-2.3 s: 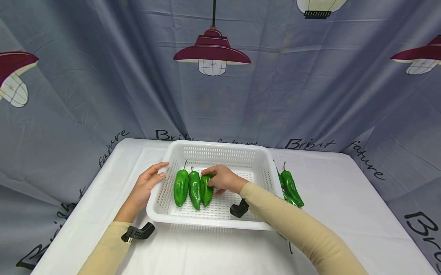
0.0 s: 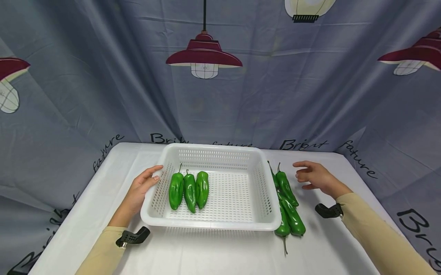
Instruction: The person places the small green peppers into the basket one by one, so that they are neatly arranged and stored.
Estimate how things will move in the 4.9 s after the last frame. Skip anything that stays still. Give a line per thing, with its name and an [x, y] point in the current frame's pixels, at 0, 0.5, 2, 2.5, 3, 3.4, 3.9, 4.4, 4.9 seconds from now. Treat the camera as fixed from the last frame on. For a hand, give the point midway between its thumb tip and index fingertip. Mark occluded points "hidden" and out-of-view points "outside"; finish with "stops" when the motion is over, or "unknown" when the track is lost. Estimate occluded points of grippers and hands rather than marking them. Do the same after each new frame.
green pepper with thin straight stem: [285, 188] [285, 188] [287, 190] [286, 188] [286, 189] [288, 187] [292, 177] [286, 170] [276, 167]
right hand: [298, 171] [293, 179] [286, 182] [285, 182] [284, 181] [288, 178] [293, 166] [290, 157] [279, 152]

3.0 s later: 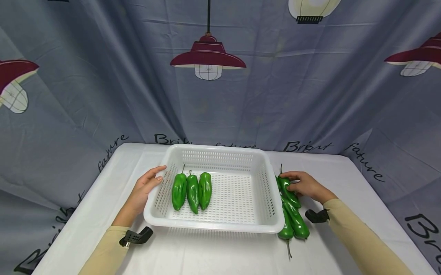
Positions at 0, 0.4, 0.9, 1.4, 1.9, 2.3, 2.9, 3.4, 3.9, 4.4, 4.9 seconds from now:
green pepper with thin straight stem: [289, 191] [290, 188] [295, 178] [289, 170] [278, 165] [260, 165] [237, 172] [226, 178] [220, 184] [217, 189] [217, 192]
right hand: [288, 183] [291, 180] [296, 168] [294, 159] [282, 154] [264, 154] [239, 161] [227, 169] [220, 178] [217, 183] [217, 186]

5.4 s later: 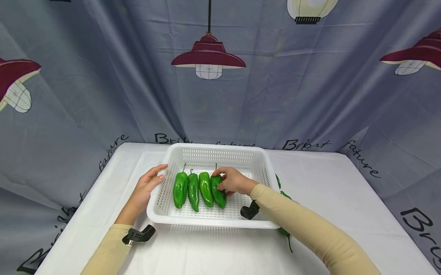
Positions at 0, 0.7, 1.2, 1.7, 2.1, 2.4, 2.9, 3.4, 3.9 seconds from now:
right hand: [219, 184] [243, 170] [314, 177] [314, 191] [310, 196] [304, 201] [297, 207] stops

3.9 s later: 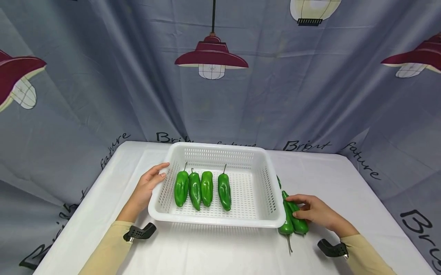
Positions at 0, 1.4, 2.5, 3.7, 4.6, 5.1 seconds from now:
stemless green pepper: [296, 215] [260, 181] [236, 181] [233, 190] stops
right hand: [293, 207] [263, 173] [237, 174] [233, 183] [232, 184] [233, 180]

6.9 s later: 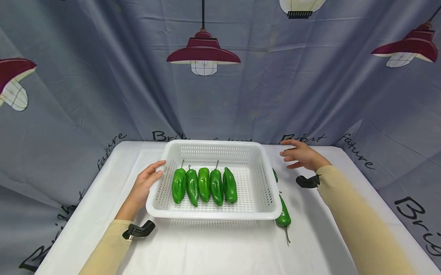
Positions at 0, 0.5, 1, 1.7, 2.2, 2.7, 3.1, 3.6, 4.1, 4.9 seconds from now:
green pepper with curved stem: [276, 176] [276, 176] [276, 176] [275, 171] [281, 152] [271, 149] [264, 151] [255, 159] [246, 168] [239, 177]
right hand: [285, 148] [276, 158] [269, 163] [271, 164] [284, 144] [273, 141] [265, 143] [255, 152] [245, 161] [238, 171]

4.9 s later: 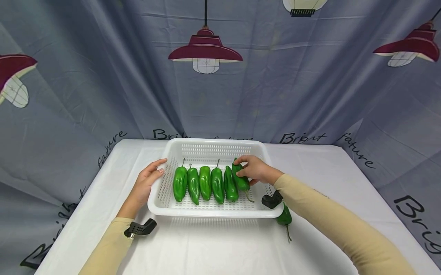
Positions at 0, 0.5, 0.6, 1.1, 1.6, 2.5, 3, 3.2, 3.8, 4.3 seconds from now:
green pepper with curved stem: [240, 176] [240, 182] [239, 183] [240, 185] [244, 183] stops
right hand: [239, 170] [239, 175] [239, 176] [241, 177] [246, 162] [298, 153] [304, 167] [304, 175] [301, 198] [294, 197]

